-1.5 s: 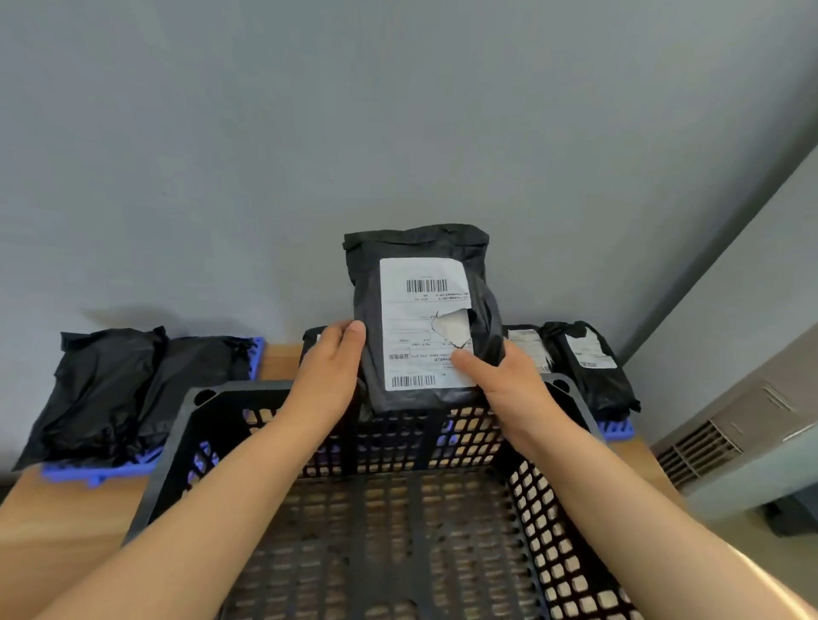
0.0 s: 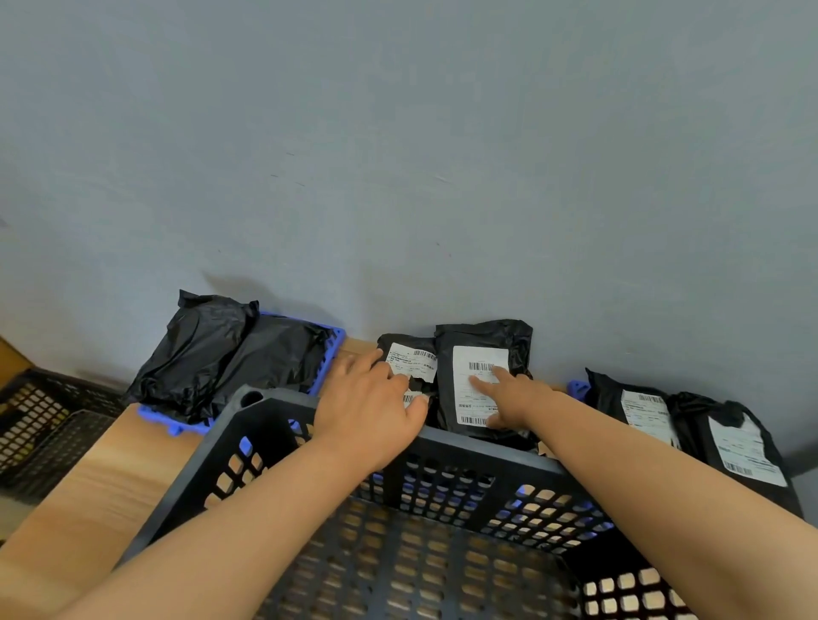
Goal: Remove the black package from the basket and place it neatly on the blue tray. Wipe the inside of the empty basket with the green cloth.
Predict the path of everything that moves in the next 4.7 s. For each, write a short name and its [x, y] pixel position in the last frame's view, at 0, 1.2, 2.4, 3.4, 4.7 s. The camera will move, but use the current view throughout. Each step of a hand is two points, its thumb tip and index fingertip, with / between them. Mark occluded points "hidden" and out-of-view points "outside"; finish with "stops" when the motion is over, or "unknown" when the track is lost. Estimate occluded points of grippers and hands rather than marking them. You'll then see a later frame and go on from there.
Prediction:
green cloth: hidden hidden outside outside [618, 489]
left hand: [421, 388]/[403, 381] [441, 418]/[440, 410] outside outside [420, 513]/[441, 470]
right hand: [489, 420]/[470, 374] [595, 590]/[577, 549] outside outside [591, 507]/[585, 428]

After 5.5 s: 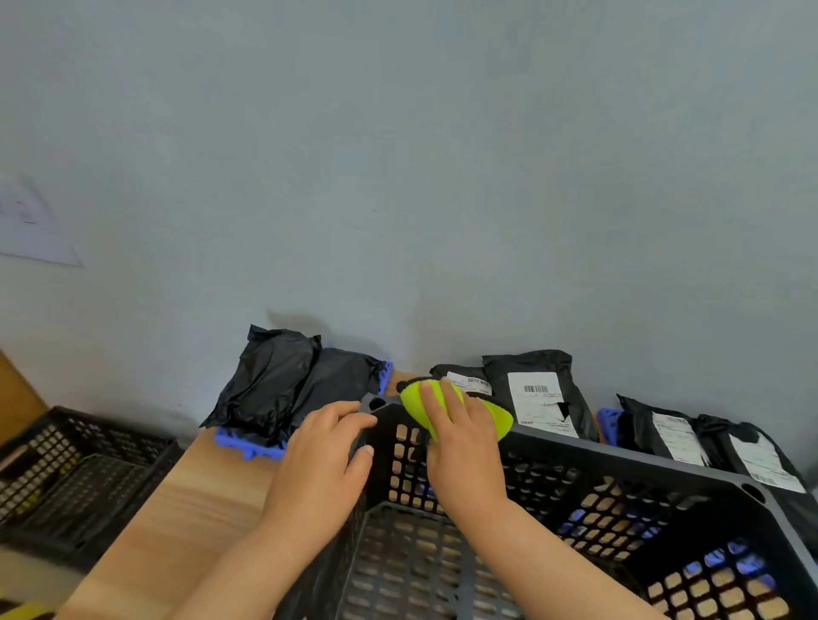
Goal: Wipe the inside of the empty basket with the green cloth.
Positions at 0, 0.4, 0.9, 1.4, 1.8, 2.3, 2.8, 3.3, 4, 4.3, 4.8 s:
green cloth: [455, 409] [395, 403] [369, 444] [370, 389] [330, 455] [283, 584] outside [327, 472] [404, 403] [462, 414] [548, 434]
left hand: [368, 435]/[377, 402] [295, 438]/[311, 410] [268, 465]/[284, 433] [215, 551]/[236, 505] [213, 574]/[233, 525] [169, 591]/[198, 541] [208, 539]/[233, 495] [264, 461]/[281, 432] [361, 404]/[372, 379] [419, 409]/[434, 383] [528, 454]/[534, 407]
right hand: [433, 463]/[424, 394] [399, 437]/[366, 386] [382, 504]/[319, 459] [401, 412]/[363, 369] [345, 478]/[315, 438] [291, 615]/[247, 583] outside [342, 489]/[307, 471] [417, 437]/[412, 396] [462, 445]/[471, 408] [559, 482]/[561, 431]

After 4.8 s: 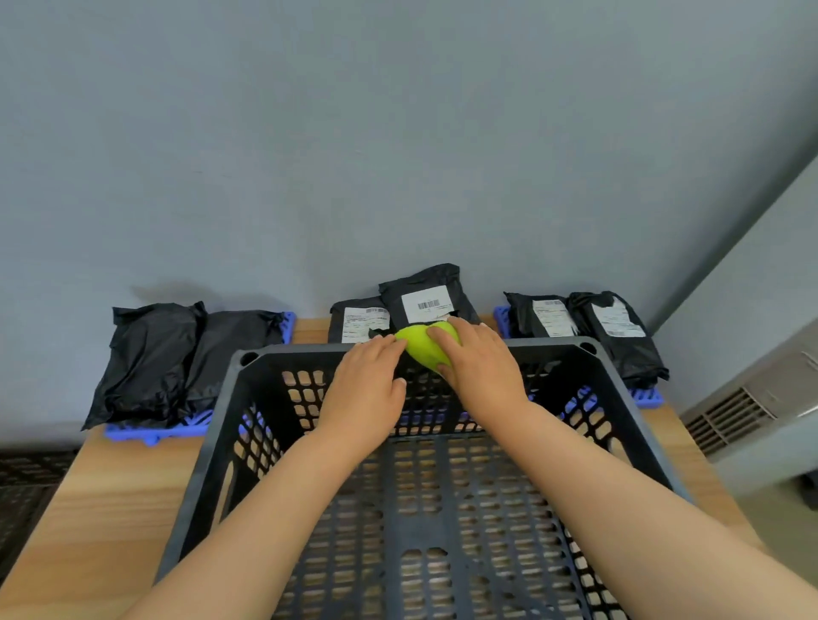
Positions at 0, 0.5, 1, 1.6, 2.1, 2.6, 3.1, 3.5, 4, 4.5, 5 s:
green cloth: [428, 344] [537, 340] [589, 355] [625, 412] [679, 502] outside outside outside outside outside outside
left hand: [402, 367]/[404, 323] [488, 379]/[487, 336] [521, 383]/[519, 337] [580, 439]/[578, 391] [589, 498]/[597, 444] [459, 559]/[470, 501] [249, 556]/[273, 505] [229, 562]/[261, 533] [247, 571]/[267, 524] [390, 572]/[404, 523] [501, 500]/[505, 462]
right hand: [443, 383]/[438, 339] [564, 360]/[545, 327] [632, 369]/[586, 339] [673, 434]/[613, 401] [740, 540]/[668, 497] outside outside outside outside outside outside

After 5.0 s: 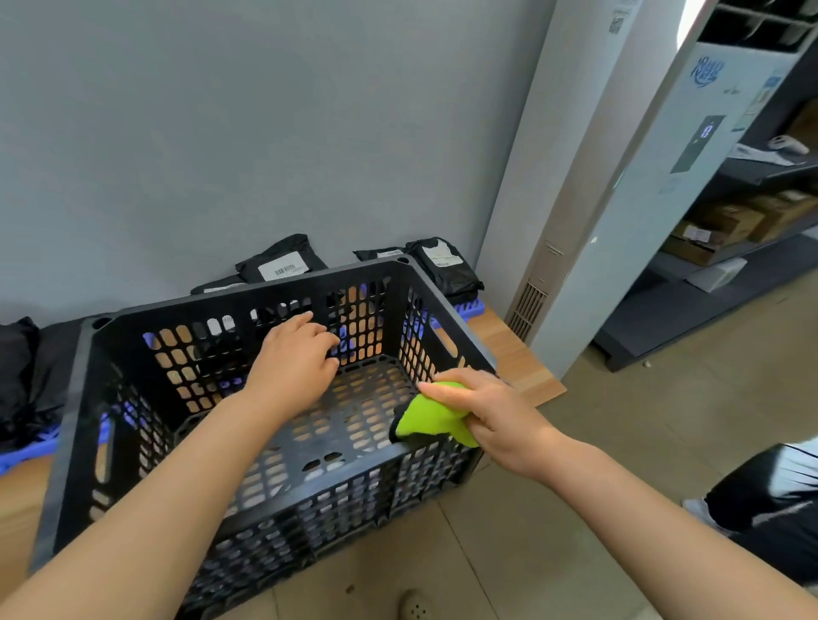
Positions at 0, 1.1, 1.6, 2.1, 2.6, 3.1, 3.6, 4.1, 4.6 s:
green cloth: [436, 414] [430, 301] [403, 270] [394, 291] [366, 295] [366, 314] [379, 343] [393, 346] [399, 297]
left hand: [337, 349]/[340, 330] [355, 288]/[347, 252] [359, 289]/[346, 250] [383, 285]/[378, 279] [360, 271]/[342, 272] [359, 297]/[351, 292] [372, 334]/[356, 334] [404, 342]/[405, 339] [419, 300]/[402, 288]
right hand: [475, 407]/[418, 380] [440, 307]/[429, 309] [413, 272]/[403, 269] [394, 254]/[381, 237] [371, 287]/[369, 291] [376, 274]/[370, 259] [397, 248]/[389, 245] [401, 248]/[390, 249] [404, 250]/[386, 250]

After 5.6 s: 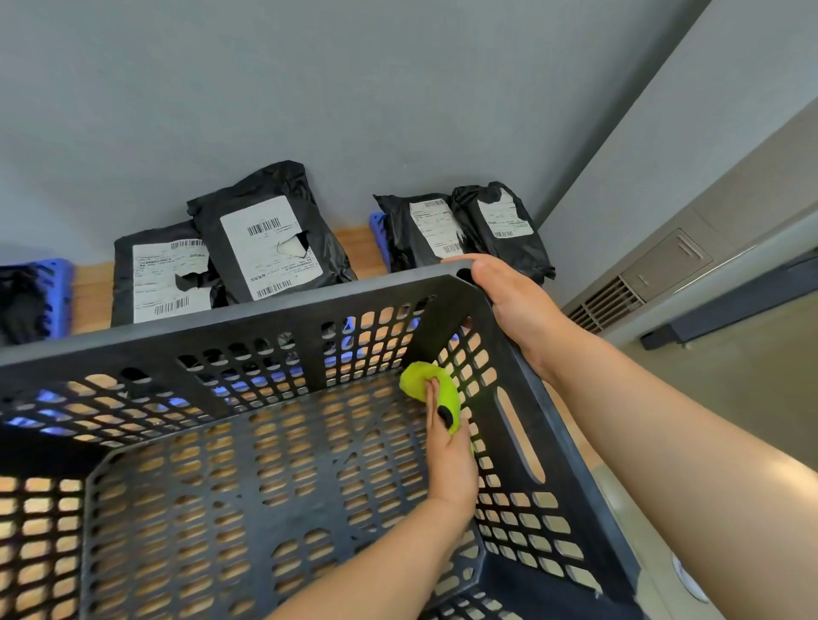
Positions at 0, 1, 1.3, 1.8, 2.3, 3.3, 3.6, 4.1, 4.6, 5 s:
green cloth: [433, 394] [501, 442] [476, 433] [458, 463] [479, 476] [470, 501] [469, 505] [516, 522] [555, 541] [518, 539]
left hand: [461, 414]/[433, 377] [544, 489]/[509, 422] [509, 434]/[473, 398] [473, 452]/[444, 424] [494, 470]/[478, 431] [490, 528]/[458, 460] [486, 526]/[463, 466] [497, 582]/[537, 505] [551, 584]/[576, 543] [495, 558]/[533, 545]
right hand: [474, 263]/[450, 267] [475, 264]/[452, 277] [477, 266]/[456, 278] [477, 263]/[456, 278] [477, 265]/[458, 282] [476, 269]/[459, 286] [476, 271]/[461, 292] [477, 275]/[463, 294] [476, 271]/[465, 266] [477, 277]/[460, 287]

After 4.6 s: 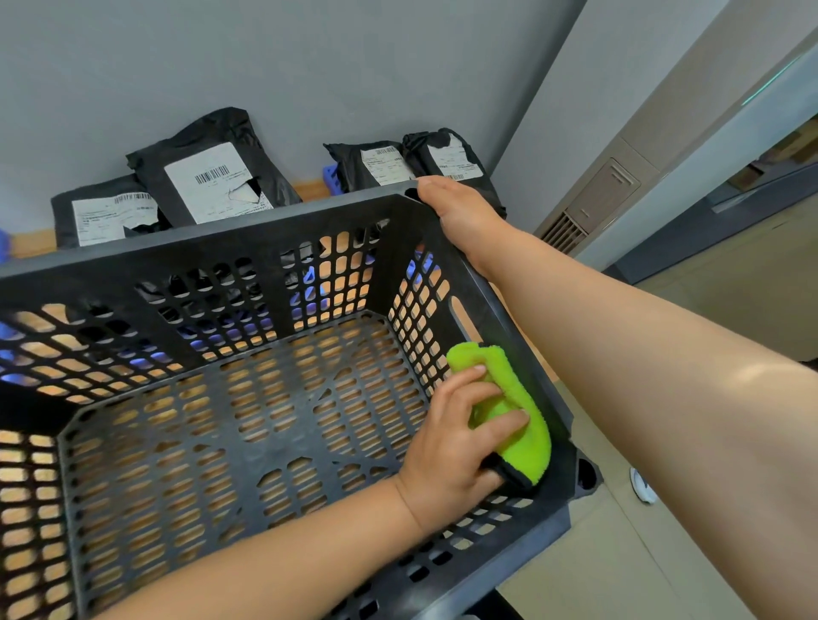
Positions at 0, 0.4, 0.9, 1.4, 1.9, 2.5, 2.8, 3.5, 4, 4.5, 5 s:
green cloth: [505, 412] [478, 425] [450, 440] [513, 459] [501, 459] [446, 460] [406, 319] [460, 365] [383, 289] [428, 259] [495, 388]
left hand: [505, 448]/[521, 407] [459, 444]/[490, 426] [434, 462]/[459, 449] [512, 474]/[521, 449] [500, 487]/[519, 451] [435, 446]/[446, 439] [414, 340]/[413, 298] [430, 404]/[474, 346] [381, 296]/[369, 265] [448, 300]/[442, 230] [489, 424]/[529, 374]
right hand: [422, 188]/[413, 189] [424, 196]/[411, 211] [424, 195]/[413, 204] [422, 196]/[413, 215] [420, 185]/[411, 190] [422, 186]/[409, 207] [426, 186]/[418, 199] [421, 183]/[409, 206] [417, 178]/[409, 220] [422, 179]/[414, 209] [422, 173]/[419, 208]

